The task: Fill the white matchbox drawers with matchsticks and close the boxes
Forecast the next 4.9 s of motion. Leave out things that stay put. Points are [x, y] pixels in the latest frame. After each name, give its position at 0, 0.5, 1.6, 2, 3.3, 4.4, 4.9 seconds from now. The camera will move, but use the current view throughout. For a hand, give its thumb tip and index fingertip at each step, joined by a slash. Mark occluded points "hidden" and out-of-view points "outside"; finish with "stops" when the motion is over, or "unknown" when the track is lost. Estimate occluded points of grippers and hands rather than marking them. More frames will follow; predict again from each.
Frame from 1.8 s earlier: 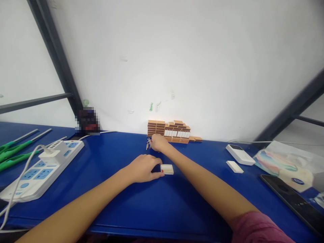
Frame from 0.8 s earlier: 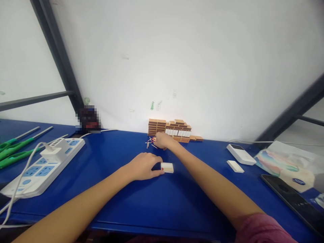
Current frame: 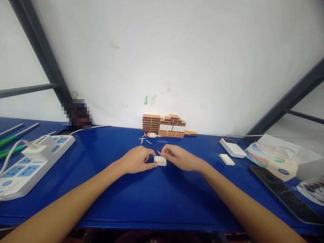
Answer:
white matchbox drawer: [160, 161] [160, 160] [162, 163] [154, 154] stops
red-tipped matchstick: [160, 153] [159, 159] [162, 163] hidden hidden hidden hidden
left hand: [157, 165]/[156, 158] [157, 164]/[155, 159] [159, 168]/[156, 161] [152, 160]/[148, 155] stops
right hand: [163, 154]/[164, 158] [165, 158]/[165, 162] [152, 142]/[150, 143] [157, 141]/[156, 143] [147, 138]/[146, 139] [146, 142]/[145, 143] [146, 142]/[146, 143]

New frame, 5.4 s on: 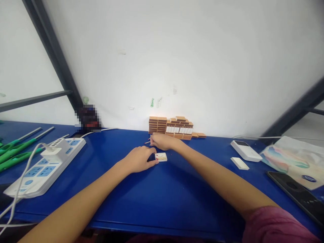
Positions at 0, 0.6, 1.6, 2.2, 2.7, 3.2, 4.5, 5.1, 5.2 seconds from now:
white matchbox drawer: [161, 157] [161, 157] [161, 155] [162, 158] [163, 159] [161, 158] [151, 151] stops
red-tipped matchstick: hidden [163, 140] [161, 154] [162, 158] hidden hidden hidden hidden hidden
left hand: [158, 162]/[155, 156] [158, 161]/[156, 156] [159, 159]/[158, 153] [160, 162]/[158, 157] [159, 163]/[156, 158] [158, 163]/[154, 158] [148, 155]/[146, 152] stops
right hand: [153, 144]/[153, 146] [167, 140]/[163, 142] [165, 155]/[164, 155] [161, 158]/[163, 160] [160, 157]/[161, 159] [151, 141]/[152, 142] [153, 136]/[150, 137] [151, 139]/[152, 138] [152, 139]/[153, 139]

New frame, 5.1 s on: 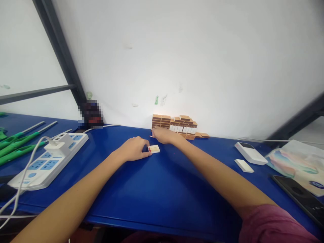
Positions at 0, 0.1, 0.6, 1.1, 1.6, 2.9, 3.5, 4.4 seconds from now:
white matchbox drawer: [154, 149] [154, 149] [157, 153] [159, 153] [162, 157] [163, 157] [159, 152] [163, 158]
left hand: [151, 153]/[148, 150] [152, 154]/[149, 149] [154, 156]/[151, 153] [157, 158]/[155, 154] [159, 162]/[157, 157] [159, 162]/[158, 156] [156, 157]/[155, 152] [162, 163]/[158, 158]
right hand: [153, 136]/[154, 136] [154, 137]/[156, 137] [164, 151]/[160, 150] [162, 142]/[163, 143] [162, 139]/[162, 139] [164, 138]/[164, 139] [165, 141]/[168, 143] [164, 157]/[165, 159]

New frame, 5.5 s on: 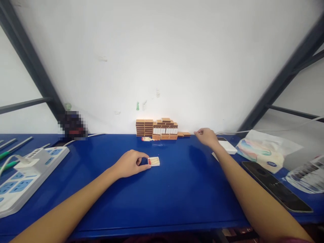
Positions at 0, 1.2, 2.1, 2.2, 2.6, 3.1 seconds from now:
white matchbox drawer: [154, 161] [154, 161] [155, 156] [155, 156] [155, 155] [157, 149]
orange matchbox sleeve: [187, 134] [150, 152] [144, 153] [144, 153] [145, 155] [146, 150]
left hand: [151, 166]/[150, 159] [151, 159]/[150, 147] [144, 158]/[145, 150] [144, 159]/[145, 150] [144, 162]/[145, 151] [144, 151]/[147, 144]
right hand: [195, 133]/[197, 136] [154, 150]/[158, 157] [159, 160]/[157, 153] [159, 160]/[156, 152] [158, 158]/[155, 151] [158, 153]/[157, 145]

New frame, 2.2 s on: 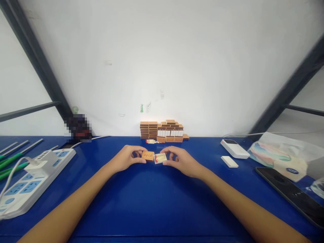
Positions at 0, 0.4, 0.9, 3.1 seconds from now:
white matchbox drawer: [160, 159] [160, 158] [161, 152] hidden
white tissue sheet: [289, 144] [289, 144] [289, 144] [296, 124]
left hand: [148, 162]/[149, 153] [149, 165]/[150, 154] [148, 154]/[151, 147] [154, 124]/[159, 123]
right hand: [163, 163]/[161, 155] [162, 161]/[160, 154] [163, 156]/[162, 148] [322, 114]/outside

